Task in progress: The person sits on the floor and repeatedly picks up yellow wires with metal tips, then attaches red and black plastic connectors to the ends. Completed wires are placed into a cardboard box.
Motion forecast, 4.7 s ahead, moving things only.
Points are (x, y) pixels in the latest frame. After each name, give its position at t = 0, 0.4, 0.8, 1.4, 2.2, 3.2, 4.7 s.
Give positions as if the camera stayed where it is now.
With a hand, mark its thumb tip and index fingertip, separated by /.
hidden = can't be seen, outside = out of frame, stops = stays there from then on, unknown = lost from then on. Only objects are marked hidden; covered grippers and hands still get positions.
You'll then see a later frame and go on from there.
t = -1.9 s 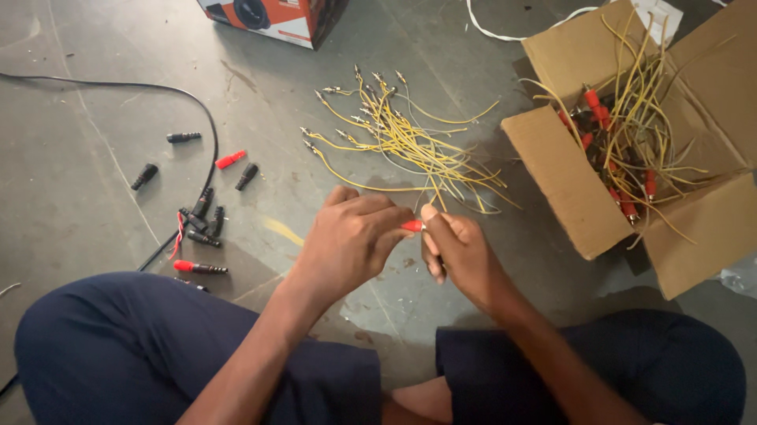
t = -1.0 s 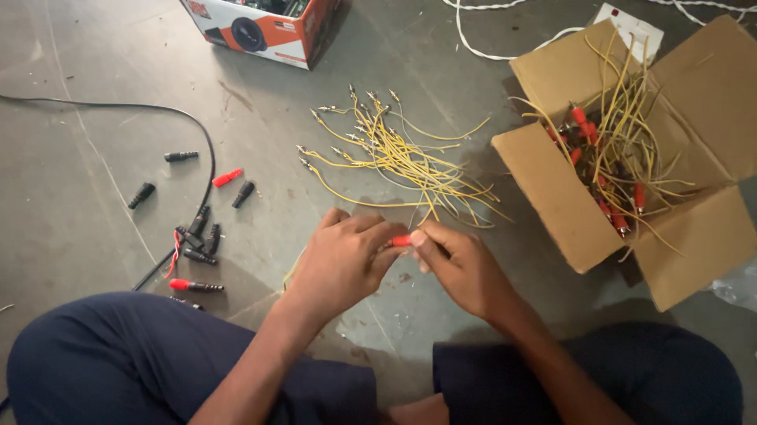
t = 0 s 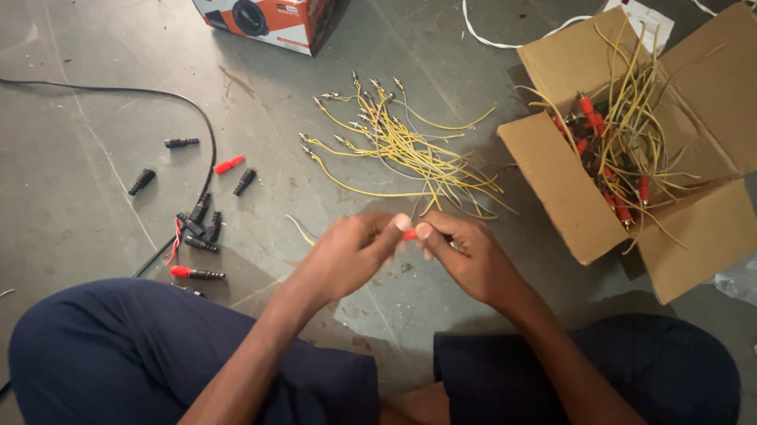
left hand: (404, 225)/(392, 251) (398, 218)/(384, 259) (403, 227)/(393, 243) (398, 238)/(397, 226) (406, 247)/(399, 239) (403, 243)/(401, 228) (395, 213)/(379, 250)
right hand: (420, 232)/(416, 238) (420, 231)/(415, 240) (426, 227)/(424, 236) (416, 230)/(414, 254) (415, 232)/(421, 258) (420, 223)/(427, 253) (416, 240)/(416, 224)

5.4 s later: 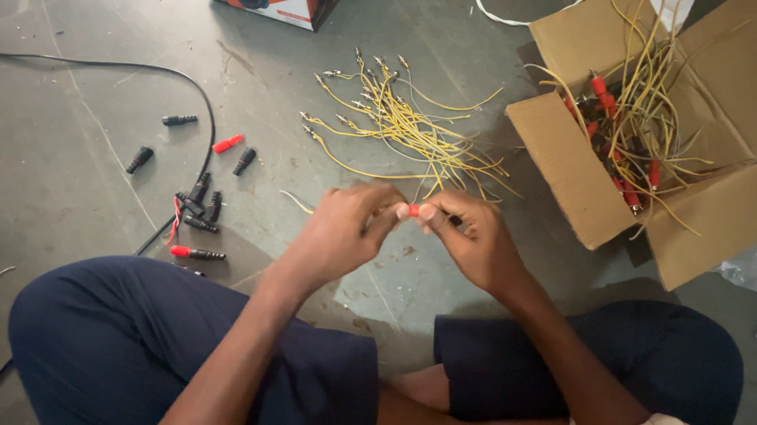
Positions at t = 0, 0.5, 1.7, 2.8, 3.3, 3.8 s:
yellow wire with red connector: (413, 210) (409, 213) (409, 221) (646, 155) (620, 168) (620, 168)
yellow wire with metal tip: (361, 174) (361, 174) (361, 174) (361, 174) (378, 270) (403, 274)
left hand: (404, 213)/(401, 206) (408, 225)/(402, 202) (407, 229)/(406, 217) (346, 209)/(351, 156) (372, 248)/(373, 251) (241, 169)/(225, 158)
right hand: (426, 211)/(423, 221) (431, 202)/(427, 229) (425, 220)/(434, 240) (663, 165)/(660, 187) (415, 211)/(419, 202) (392, 245)/(396, 231)

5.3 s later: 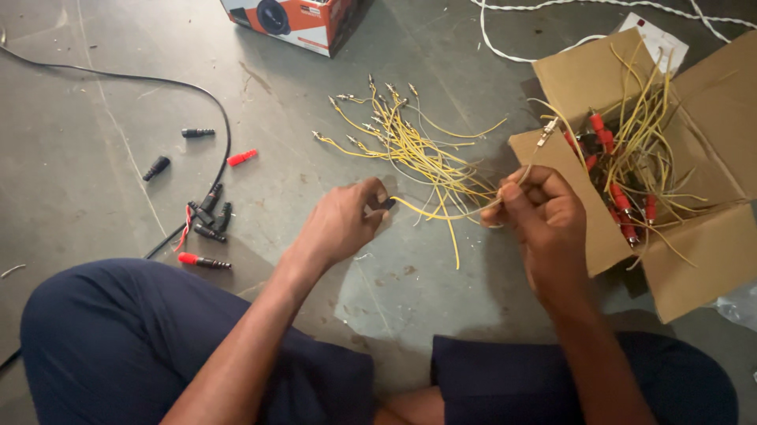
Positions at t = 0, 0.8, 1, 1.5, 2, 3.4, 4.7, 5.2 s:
yellow wire with metal tip: (467, 214) (428, 215) (427, 215) (381, 215) (369, 213) (377, 228) (361, 232) (369, 218)
black plastic connector: (384, 204) (408, 212) (410, 213) (405, 211) (405, 207) (428, 225) (412, 233) (428, 228)
left hand: (382, 216)/(379, 198) (412, 225)/(414, 204) (408, 222)/(417, 201) (409, 222)/(412, 201) (409, 219)/(413, 199) (418, 229)/(428, 213) (416, 244)/(421, 232) (413, 236)/(421, 222)
right hand: (511, 188)/(510, 181) (428, 221)/(431, 208) (466, 198)/(460, 186) (463, 201)/(457, 195) (442, 213)/(439, 212) (440, 208)/(439, 241) (434, 230)/(444, 240) (441, 216)/(443, 244)

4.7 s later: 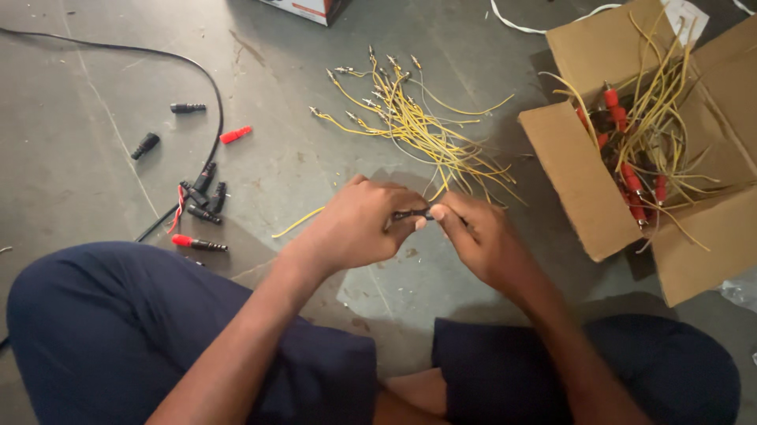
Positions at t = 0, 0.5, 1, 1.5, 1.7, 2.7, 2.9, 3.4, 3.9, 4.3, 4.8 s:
yellow wire with metal tip: (361, 213) (368, 198) (365, 198) (353, 222) (352, 223) (351, 211) (367, 205) (349, 217) (373, 217) (337, 232) (340, 229)
black plastic connector: (414, 214) (431, 208) (425, 206) (413, 213) (414, 213) (423, 207) (424, 200) (429, 210) (423, 208) (421, 212) (420, 214)
left hand: (419, 226)/(424, 213) (415, 217)/(424, 202) (422, 216)/(420, 204) (413, 196)/(399, 233) (416, 195)/(405, 234) (414, 211)/(419, 194) (411, 217)/(419, 195) (419, 219)/(420, 203) (435, 218)/(423, 208) (419, 228)/(417, 209) (415, 225)/(417, 206)
right hand: (437, 211)/(448, 221) (445, 196)/(446, 225) (443, 202)/(437, 225) (433, 218)/(428, 204) (435, 216)/(431, 202) (440, 197)/(432, 228) (445, 199)/(441, 217) (448, 197)/(449, 229) (448, 207)/(452, 206) (445, 196)/(449, 234) (439, 194)/(444, 235)

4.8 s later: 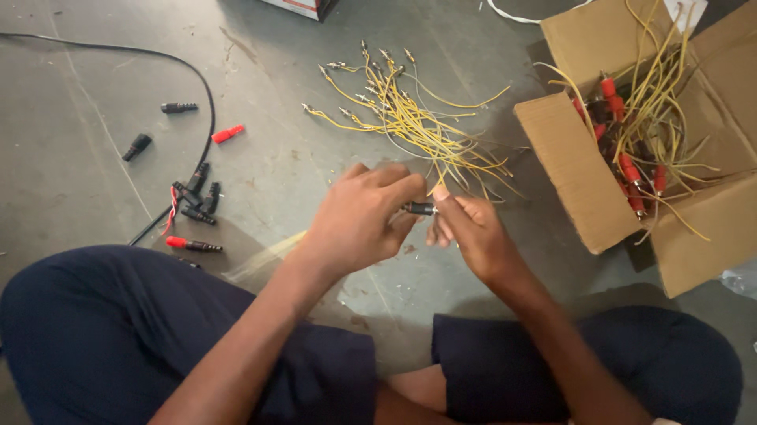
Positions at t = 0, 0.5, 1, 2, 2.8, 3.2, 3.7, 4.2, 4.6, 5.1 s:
yellow wire with metal tip: (337, 223) (351, 182) (334, 218) (360, 195) (355, 206) (357, 208) (355, 218) (363, 205) (371, 208) (372, 215)
left hand: (413, 219)/(414, 199) (409, 213)/(417, 200) (407, 211)/(414, 191) (423, 209)/(418, 204) (416, 206)/(413, 209) (421, 214)/(423, 203) (423, 199)/(408, 238) (410, 213)/(415, 194) (410, 218)/(413, 201) (416, 221)/(414, 214)
right hand: (437, 187)/(442, 228) (436, 190)/(440, 227) (445, 198)/(439, 229) (440, 197)/(438, 223) (432, 207)/(415, 211) (442, 199)/(445, 225) (439, 204)/(442, 215) (440, 184)/(448, 227) (433, 201)/(431, 211) (434, 202)/(438, 214)

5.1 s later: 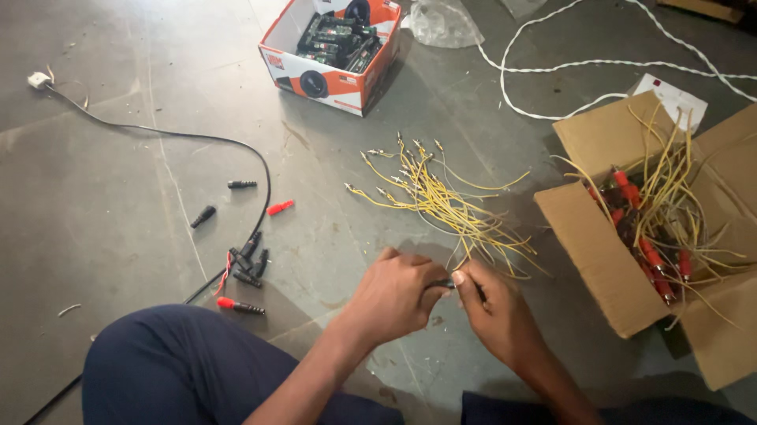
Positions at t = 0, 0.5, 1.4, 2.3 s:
yellow wire with metal tip: (402, 287) (396, 287) (384, 286) (695, 241)
black plastic connector: (441, 283) (436, 282) (462, 266) (710, 240)
left hand: (442, 294)/(441, 287) (442, 293)/(439, 283) (444, 278)/(439, 270) (410, 266)/(405, 264)
right hand: (458, 277)/(463, 288) (456, 287)/(462, 295) (485, 259)/(483, 282) (752, 244)/(732, 263)

